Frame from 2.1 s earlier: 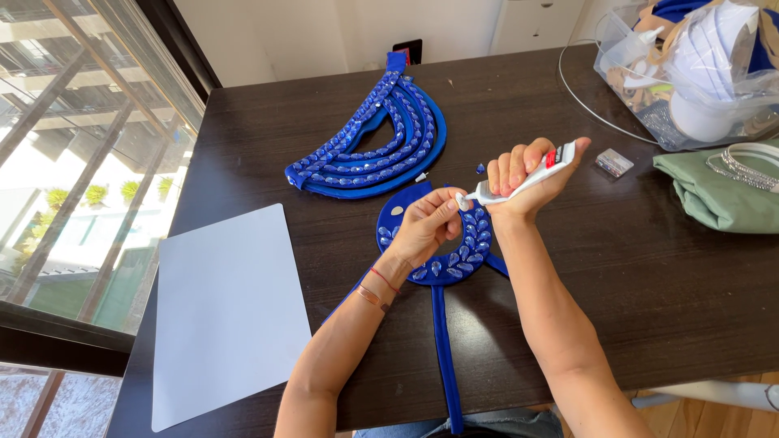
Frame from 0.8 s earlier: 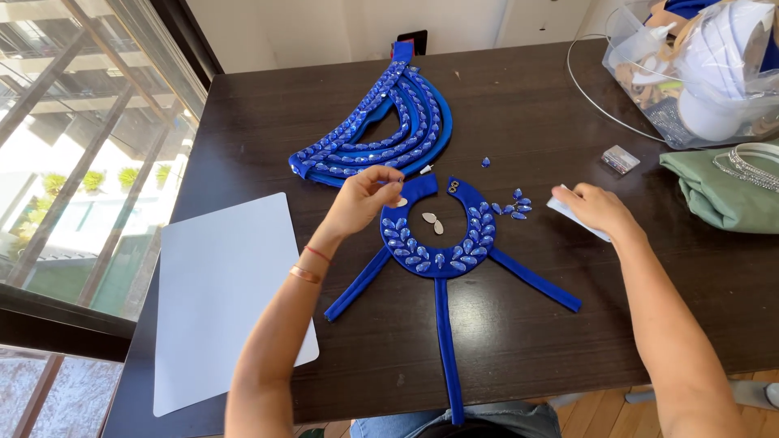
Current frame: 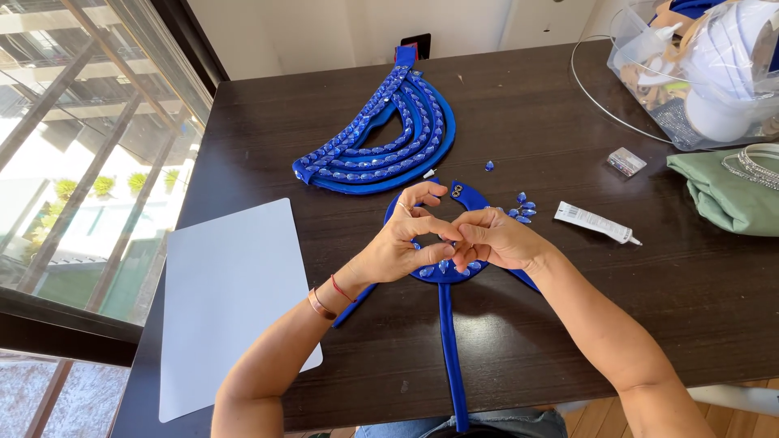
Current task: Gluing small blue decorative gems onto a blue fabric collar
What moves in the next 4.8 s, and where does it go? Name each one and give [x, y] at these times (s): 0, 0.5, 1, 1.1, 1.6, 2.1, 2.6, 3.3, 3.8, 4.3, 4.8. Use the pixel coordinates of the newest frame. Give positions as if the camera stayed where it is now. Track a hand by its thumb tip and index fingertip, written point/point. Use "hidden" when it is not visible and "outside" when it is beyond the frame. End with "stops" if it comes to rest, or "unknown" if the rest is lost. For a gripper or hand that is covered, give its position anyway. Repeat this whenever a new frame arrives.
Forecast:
blue teardrop gem: [459, 243] [459, 254] [442, 224] [438, 219] [422, 202] [402, 216] stops
left hand: [455, 249]/[461, 232] [455, 261]/[464, 246] [443, 233]/[452, 206] [418, 210]/[420, 171] [409, 203]/[410, 197] [385, 208]/[388, 201] [386, 209]/[392, 199] [383, 220]/[396, 218] [383, 219]/[397, 219] [381, 215]/[394, 208] [416, 202]/[406, 183]
right hand: [462, 230]/[455, 240] [465, 245]/[458, 252] [454, 217]/[442, 214] [447, 200]/[438, 197] [426, 201]/[424, 199] [405, 214]/[404, 213] [404, 217]/[403, 214] [404, 216]/[402, 213] [409, 216]/[402, 199] [411, 215]/[404, 201] [414, 202]/[414, 194]

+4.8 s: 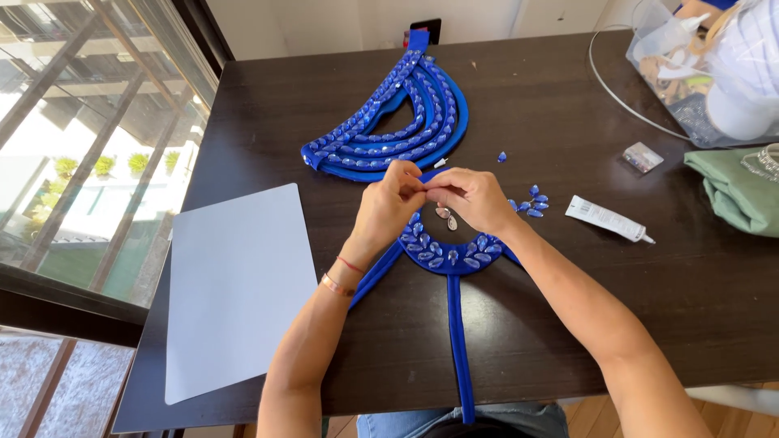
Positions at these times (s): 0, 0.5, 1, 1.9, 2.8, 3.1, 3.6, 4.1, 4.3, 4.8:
blue teardrop gem: [422, 186] [452, 193] [454, 200] [456, 202] [464, 204] [443, 199] [376, 181] [376, 183] [375, 184] [391, 186]
left hand: [427, 196]/[418, 176] [448, 201]/[450, 185] [457, 207]/[458, 193] [458, 211]/[453, 194] [472, 222]/[472, 193] [453, 209]/[454, 191] [387, 193]/[386, 183] [384, 195]/[385, 185] [383, 195]/[384, 185] [393, 198]/[395, 185]
right hand: [425, 196]/[425, 188] [459, 187]/[469, 165] [459, 192]/[464, 177] [488, 202]/[484, 161] [472, 206]/[474, 193] [455, 196]/[457, 183] [420, 210]/[412, 205] [417, 210]/[412, 208] [417, 210]/[412, 208] [526, 206]/[516, 180]

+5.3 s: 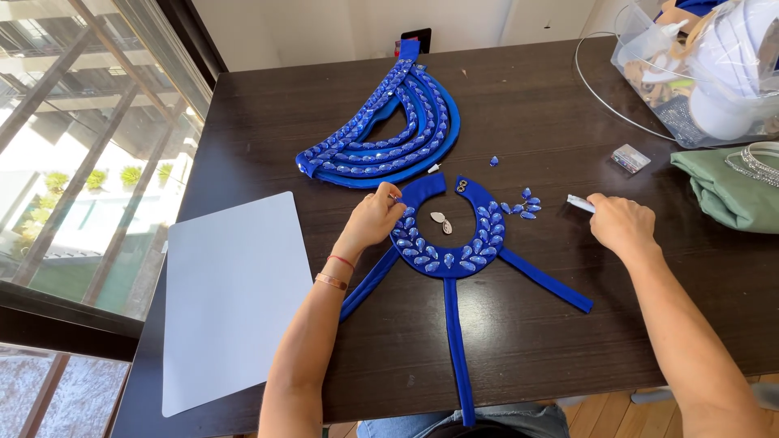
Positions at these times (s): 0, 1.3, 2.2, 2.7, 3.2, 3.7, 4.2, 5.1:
white glue tube: [596, 211] [522, 161] [510, 176] [511, 175] [548, 158] [572, 193] [584, 207] [584, 207]
blue teardrop gem: hidden [430, 194] [451, 205] [448, 201] [444, 198] [402, 192] [433, 198] [440, 196]
left hand: [401, 204]/[398, 198] [438, 200]/[432, 188] [461, 215]/[458, 198] [459, 212]/[455, 194] [456, 209]/[452, 189] [412, 202]/[407, 194] [438, 208]/[436, 194] [440, 203]/[439, 185]
right hand: [606, 214]/[592, 207] [580, 126]/[531, 150] [570, 144]/[514, 176] [570, 143]/[513, 177] [615, 132]/[551, 154] [557, 184]/[570, 168] [439, 211]/[447, 172] [449, 203]/[467, 172]

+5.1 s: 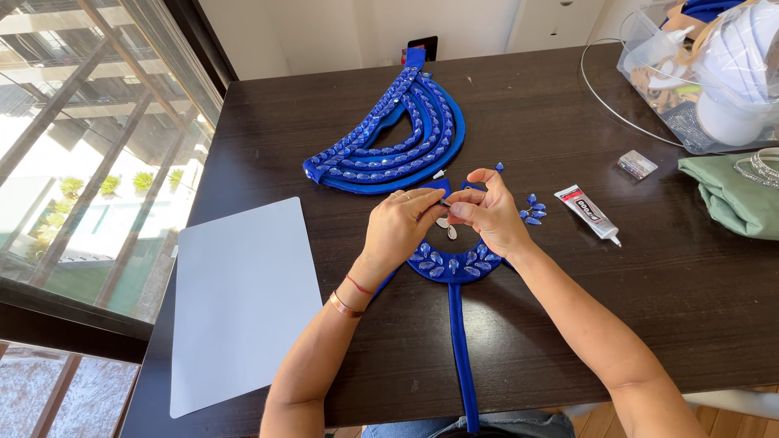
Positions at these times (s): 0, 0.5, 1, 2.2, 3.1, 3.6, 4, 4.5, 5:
blue teardrop gem: [444, 202] [428, 198] [411, 194] [399, 215] [401, 218] hidden hidden hidden hidden
blue teardrop gem: [452, 232] [452, 232] [452, 232] [452, 232] [452, 232] [452, 232] [452, 233] [469, 202] [447, 179]
left hand: [443, 208]/[443, 191] [443, 209]/[455, 212] [405, 196]/[410, 189] [396, 221]/[404, 214] [384, 212]/[393, 207] [435, 224]/[440, 220] [416, 224]/[418, 201] [467, 206]/[468, 191] [443, 188]/[441, 173]
right hand: [453, 208]/[471, 178] [458, 212]/[463, 188] [463, 187]/[470, 174] [427, 215]/[404, 213] [426, 214]/[402, 212] [479, 216]/[476, 205] [450, 237]/[455, 237] [471, 188]/[470, 197] [506, 181]/[520, 162]

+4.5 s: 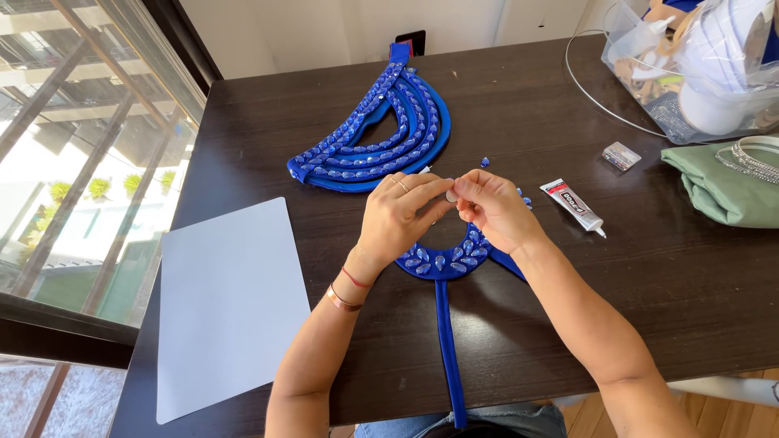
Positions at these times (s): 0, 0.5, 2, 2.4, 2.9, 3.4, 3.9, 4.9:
white glue tube: [572, 206] hidden [534, 177] [535, 176] [536, 177] [553, 167] [568, 184] [576, 195]
blue teardrop gem: [452, 195] [426, 172] [474, 208] [475, 208] [473, 205] [473, 202] [428, 181] [394, 203]
left hand: [452, 199]/[452, 184] [427, 181]/[425, 166] [475, 216]/[471, 201] [477, 216]/[472, 201] [474, 213]/[470, 197] [474, 211]/[469, 194] [429, 186]/[426, 177] [397, 199]/[390, 207]
right hand: [457, 181]/[456, 190] [492, 173]/[505, 153] [595, 142]/[542, 170] [596, 138]/[545, 169] [595, 138]/[543, 171] [613, 126]/[554, 154] [556, 170]/[570, 161] [438, 193]/[436, 173]

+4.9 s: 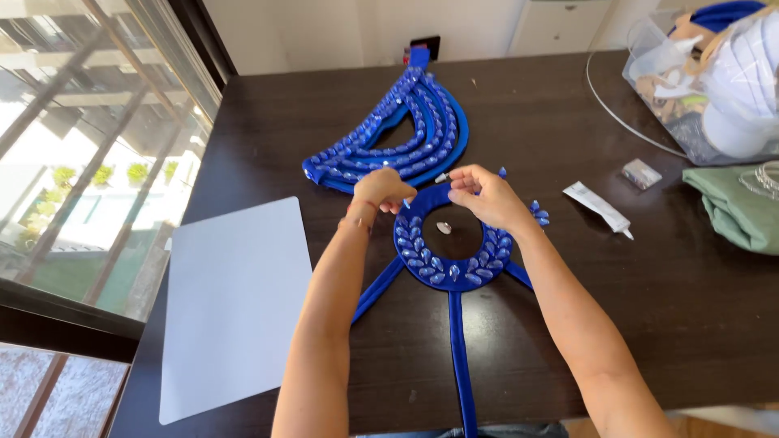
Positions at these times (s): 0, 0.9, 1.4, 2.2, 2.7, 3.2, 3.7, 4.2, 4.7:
white glue tube: [598, 208] [598, 208] [598, 208] [598, 208] [598, 208] [598, 208] [598, 208] [583, 197] [574, 139]
blue teardrop gem: [443, 227] hidden hidden hidden [439, 220] [457, 185] [467, 183] [451, 169] [483, 191]
left hand: [411, 200]/[403, 207] [411, 206]/[400, 202] [408, 198]/[398, 196] [357, 186]/[351, 163] [371, 167]/[366, 152] [460, 199]/[459, 175] [466, 192]/[465, 177] [448, 175]/[445, 163] [481, 201]/[475, 186]
right hand: [454, 195]/[453, 175] [433, 217]/[423, 212] [418, 219]/[409, 215] [406, 206]/[406, 202] [437, 228]/[441, 222] [462, 177]/[463, 175] [470, 175]/[475, 175] [572, 208]/[582, 186] [596, 125]/[587, 125]

